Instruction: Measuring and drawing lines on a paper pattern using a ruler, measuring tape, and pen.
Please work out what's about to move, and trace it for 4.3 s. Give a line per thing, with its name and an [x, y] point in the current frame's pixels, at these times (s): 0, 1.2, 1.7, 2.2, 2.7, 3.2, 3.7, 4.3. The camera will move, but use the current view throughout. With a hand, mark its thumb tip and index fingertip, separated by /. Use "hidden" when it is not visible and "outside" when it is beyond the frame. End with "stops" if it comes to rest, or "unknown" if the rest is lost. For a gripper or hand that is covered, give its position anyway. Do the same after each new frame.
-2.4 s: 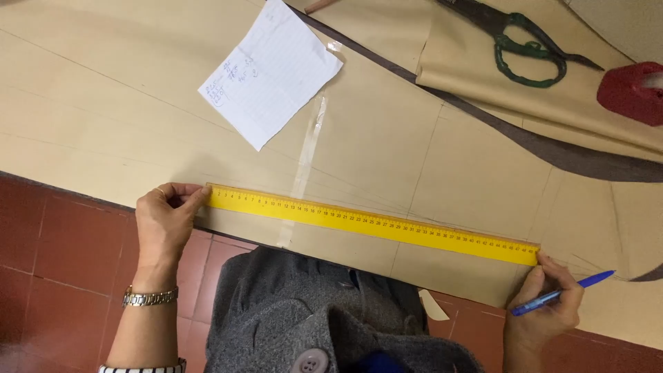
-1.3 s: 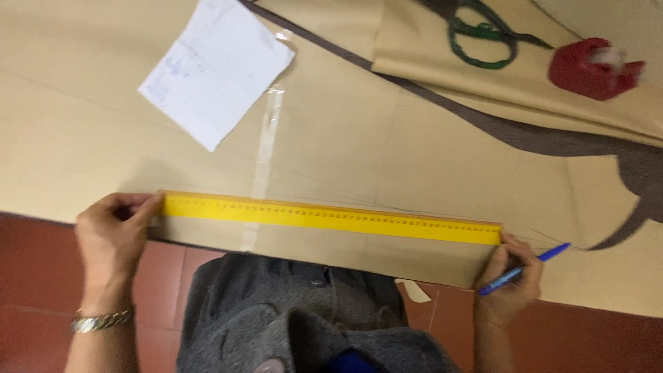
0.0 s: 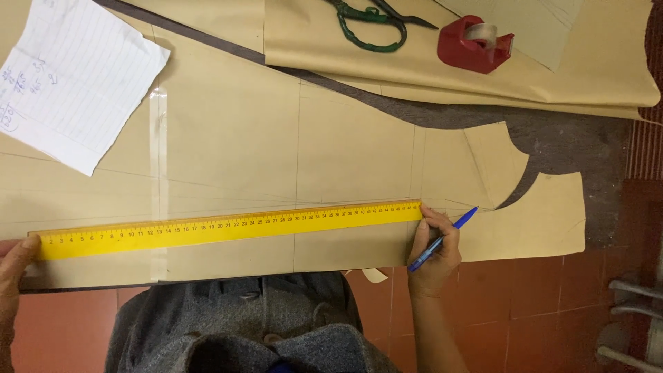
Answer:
yellow ruler: [243, 226] [254, 219] [263, 216] [251, 194] [191, 54] [168, 52] stops
blue pen: [442, 239] [376, 221] [343, 198] [328, 187] [295, 42] [211, 151] outside [473, 212]
right hand: [424, 222]/[428, 221] [342, 226]/[352, 211] [318, 226]/[321, 199] [302, 206]/[306, 189] [265, 44]/[269, 37] [186, 108]/[188, 131] outside [450, 217]/[457, 223]

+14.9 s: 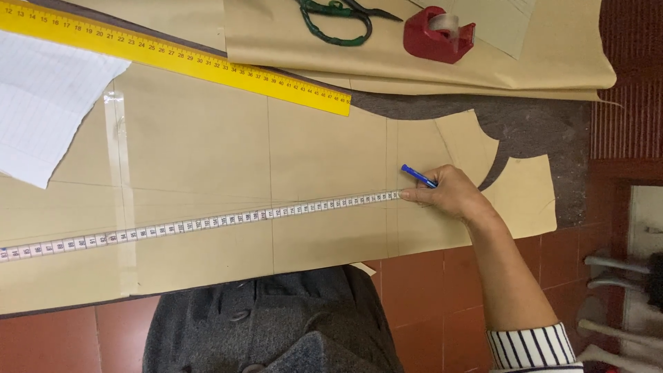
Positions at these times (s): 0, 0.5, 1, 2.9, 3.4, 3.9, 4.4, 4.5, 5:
white and yellow measuring tape: [135, 235] [133, 235] [5, 251] [13, 247] [17, 248] outside outside outside outside
right hand: [405, 199]/[424, 203] [405, 200]/[423, 203] [405, 195]/[427, 199] [405, 196]/[410, 190] [404, 196]/[409, 190] [405, 193]/[408, 191] [392, 193]/[410, 198] stops

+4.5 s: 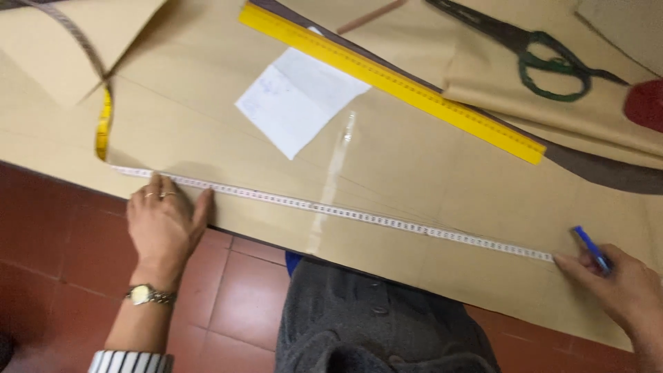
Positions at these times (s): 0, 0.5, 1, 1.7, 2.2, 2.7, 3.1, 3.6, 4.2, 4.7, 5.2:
blue pen: [593, 250] [590, 248] [590, 248] [589, 246] [590, 248] [590, 247] [590, 248] [589, 248] [589, 248] [662, 239] [406, 205]
white and yellow measuring tape: [186, 181] [188, 182] [193, 183] [205, 185] [206, 185] [208, 185] [206, 184] [211, 187] [218, 190] stops
left hand: [209, 192]/[165, 179] [212, 193]/[163, 176] [221, 192]/[161, 176] [233, 190]/[161, 181] [234, 189]/[170, 192] [232, 191]/[188, 176] [225, 188]/[228, 190] [282, 203]/[241, 203] [337, 212]/[269, 192] [339, 213]/[271, 193] [339, 211]/[269, 186]
right hand: [559, 256]/[583, 273] [556, 253]/[582, 271] [558, 254]/[581, 271] [557, 257]/[581, 269] [556, 257]/[581, 271] [555, 257]/[581, 271] [555, 257]/[582, 271] [555, 257]/[580, 270] [556, 259]/[581, 272] [616, 228]/[598, 244] [379, 203]/[368, 196]

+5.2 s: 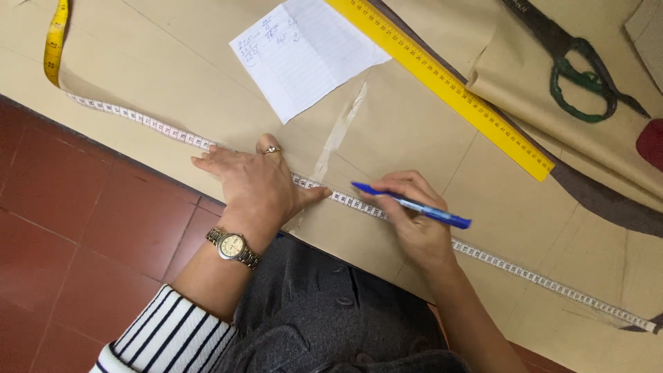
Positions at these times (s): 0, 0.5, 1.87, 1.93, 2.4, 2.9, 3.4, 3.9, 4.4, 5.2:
yellow ruler: [410, 57] [410, 57] [410, 57] [410, 57] [403, 50] [407, 45] [441, 117] [351, 225] [371, 223] [377, 225]
blue pen: [411, 205] [395, 197] outside outside [525, 130] [531, 118] [598, 216] [652, 300] [588, 335] [565, 331]
white and yellow measuring tape: [202, 143] [203, 142] [197, 145] [198, 144] [288, 160] [268, 38] outside hidden hidden hidden
left hand: [332, 194]/[259, 152] [330, 195]/[259, 155] [277, 183]/[280, 173] [283, 185]/[283, 181] [252, 156]/[273, 143] [23, 93]/[27, 111] [264, 109]/[264, 87] [227, 173]/[224, 173] [233, 170]/[215, 163] [228, 160]/[212, 162]
right hand: [382, 197]/[371, 186] [363, 197]/[356, 191] [648, 213]/[613, 217] [635, 204]/[608, 207] [504, 158]/[531, 128] [504, 154]/[536, 129] [569, 231]/[561, 217] [616, 293]/[591, 292] [583, 320]/[579, 300] [557, 310]/[558, 300]

